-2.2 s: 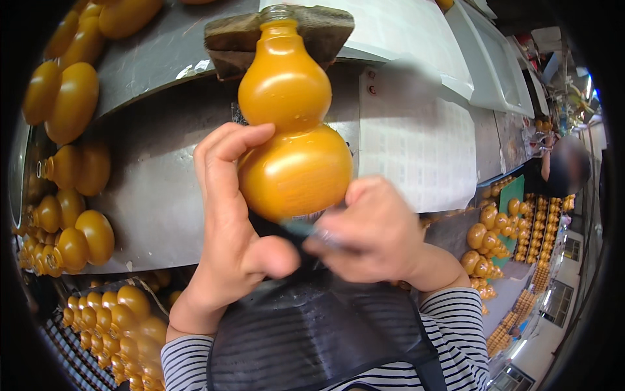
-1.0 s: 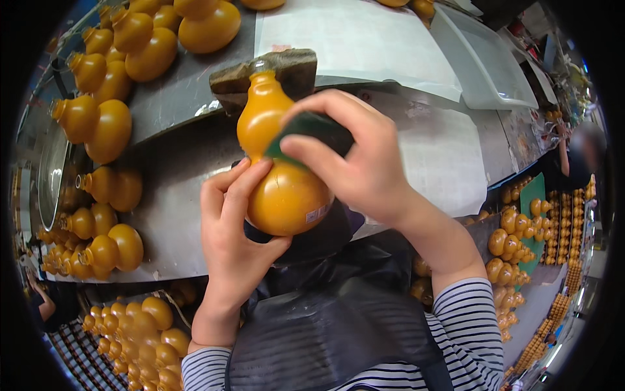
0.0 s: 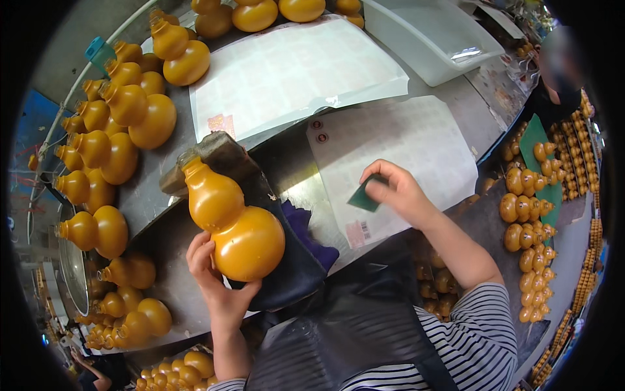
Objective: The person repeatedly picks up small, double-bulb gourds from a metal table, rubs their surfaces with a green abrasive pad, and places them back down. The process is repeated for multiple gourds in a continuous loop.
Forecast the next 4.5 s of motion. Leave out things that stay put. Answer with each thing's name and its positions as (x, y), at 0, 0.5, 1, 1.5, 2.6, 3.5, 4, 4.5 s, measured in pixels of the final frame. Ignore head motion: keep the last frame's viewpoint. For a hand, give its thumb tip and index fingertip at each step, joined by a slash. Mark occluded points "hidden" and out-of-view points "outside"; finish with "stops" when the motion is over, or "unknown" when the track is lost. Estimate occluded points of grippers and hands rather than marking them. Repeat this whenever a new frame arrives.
yellow gourd-shaped bottle: (234, 221) (232, 236) (245, 229) (243, 226) (238, 220) (230, 229) (231, 228) (228, 233)
green scraper pad: (367, 194) hidden hidden hidden hidden hidden hidden (333, 233)
Chinese calligraphy decal: (222, 125) (222, 125) (263, 107) (259, 120) (241, 262) stops
left hand: (254, 274)/(208, 244) (261, 277)/(234, 251) (267, 278)/(252, 245) (267, 275)/(250, 239) (263, 266)/(219, 232) (260, 275)/(243, 249) (262, 278)/(241, 250) (248, 290)/(232, 246)
right hand: (364, 191)/(360, 184) (309, 166)/(294, 155) (305, 120)/(281, 106) (286, 134)/(272, 121) (292, 268)/(273, 268) (274, 270)/(255, 238) (278, 267)/(255, 231) (322, 192)/(301, 167)

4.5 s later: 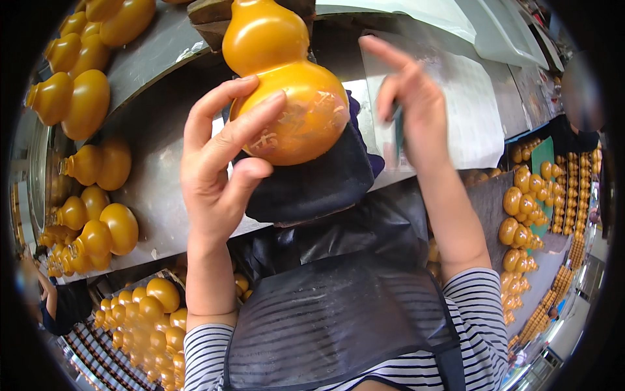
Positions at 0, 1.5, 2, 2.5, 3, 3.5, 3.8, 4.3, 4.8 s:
yellow gourd-shaped bottle: (280, 75) (278, 78) (276, 77) (268, 81) (284, 64) (278, 73) (279, 79) (272, 76) (292, 78)
green scraper pad: (398, 132) (382, 151) (381, 148) (350, 161) (379, 94) (362, 113) (371, 148) (267, 113) (341, 48)
Chinese calligraphy decal: (296, 122) (296, 122) (291, 119) (271, 143) (293, 117) (293, 120) (298, 124) (254, 124) (309, 127)
left hand: (284, 173)/(272, 103) (277, 96)/(223, 33) (266, 88)/(216, 38) (199, 104)/(195, 63) (283, 125)/(206, 46) (303, 111)/(216, 48) (264, 118)/(217, 56) (316, 152)/(235, 63) (302, 163)/(256, 92)
right hand: (411, 73)/(375, 49) (314, 96)/(315, 72) (317, 90)/(314, 76) (305, 101)/(308, 81) (381, 76)/(375, 53) (348, 114)/(349, 72) (360, 175)/(351, 116) (279, 117)/(237, 74) (349, 52)/(337, 13)

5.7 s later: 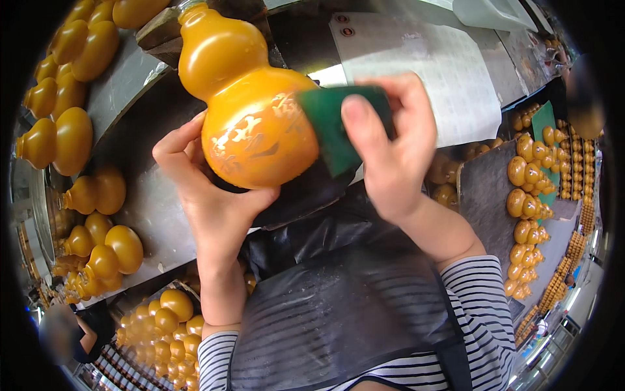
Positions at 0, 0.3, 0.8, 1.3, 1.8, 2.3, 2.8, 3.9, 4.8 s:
yellow gourd-shaped bottle: (244, 93) (243, 94) (240, 102) (234, 117) (228, 104) (236, 93) (221, 88) (226, 92) (232, 88)
green scraper pad: (342, 125) (271, 197) (308, 84) (392, 86) hidden hidden hidden (297, 43) outside
Chinese calligraphy decal: (256, 139) (252, 138) (270, 148) (256, 176) (257, 143) (263, 142) (244, 142) (249, 142) (259, 142)
round blue logo decal: (347, 31) (347, 31) (347, 31) (346, 32) (429, 137) (284, 35) (214, 50) (213, 51) (222, 53)
left hand: (280, 173)/(197, 117) (275, 170)/(192, 121) (266, 177)/(202, 124) (273, 185)/(197, 137) (151, 146)/(158, 107) (206, 75)/(190, 53) (191, 51)/(187, 44) (186, 56)/(192, 45) (235, 55)/(196, 43)
right hand: (345, 107)/(357, 90) (285, 199)/(291, 181) (293, 68)/(308, 50) (369, 49)/(368, 52) (434, 152)/(430, 136) (363, 96)/(313, 47) (282, 46)/(233, 18) (210, 30)/(242, 26) outside

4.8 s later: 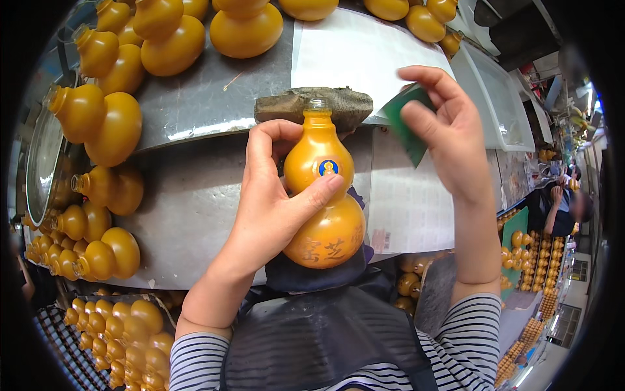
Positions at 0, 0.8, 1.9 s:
green scraper pad: (408, 122) (354, 186) (343, 131)
left hand: (339, 179)/(297, 131) (297, 147)/(297, 127) (337, 188)/(303, 122)
right hand: (401, 109)/(399, 74) (360, 212)/(353, 205) (334, 133)/(333, 100)

